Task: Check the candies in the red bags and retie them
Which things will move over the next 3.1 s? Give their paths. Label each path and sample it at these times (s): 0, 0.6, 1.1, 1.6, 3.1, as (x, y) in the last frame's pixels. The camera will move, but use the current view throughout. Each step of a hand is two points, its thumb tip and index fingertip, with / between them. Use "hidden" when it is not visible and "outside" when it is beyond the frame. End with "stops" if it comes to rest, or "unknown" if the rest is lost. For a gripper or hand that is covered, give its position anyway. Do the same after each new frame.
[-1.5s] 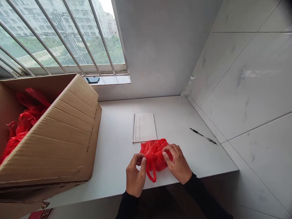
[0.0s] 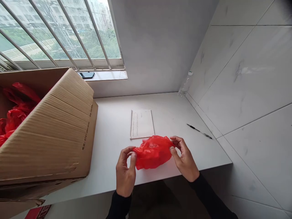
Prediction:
red plastic bag of candies: (153, 153) (155, 152) (155, 154) (154, 154) (148, 159)
left hand: (135, 153)/(135, 148) (130, 157)/(130, 150) (137, 164)/(140, 155) (144, 168)/(137, 158) (122, 169)/(116, 170)
right hand: (171, 146)/(170, 139) (181, 147)/(182, 146) (174, 150)/(178, 138) (172, 150)/(171, 143) (161, 171)/(151, 168)

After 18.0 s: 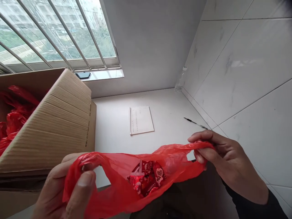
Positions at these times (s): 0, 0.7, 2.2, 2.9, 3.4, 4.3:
red plastic bag of candies: (145, 178) (156, 168) (156, 162) (150, 160) (147, 159) (149, 153)
right hand: (194, 145)/(188, 142) (157, 158)/(149, 154) (161, 141)/(153, 140) (157, 142)/(153, 145) (162, 141)/(158, 140) (166, 135)/(163, 137)

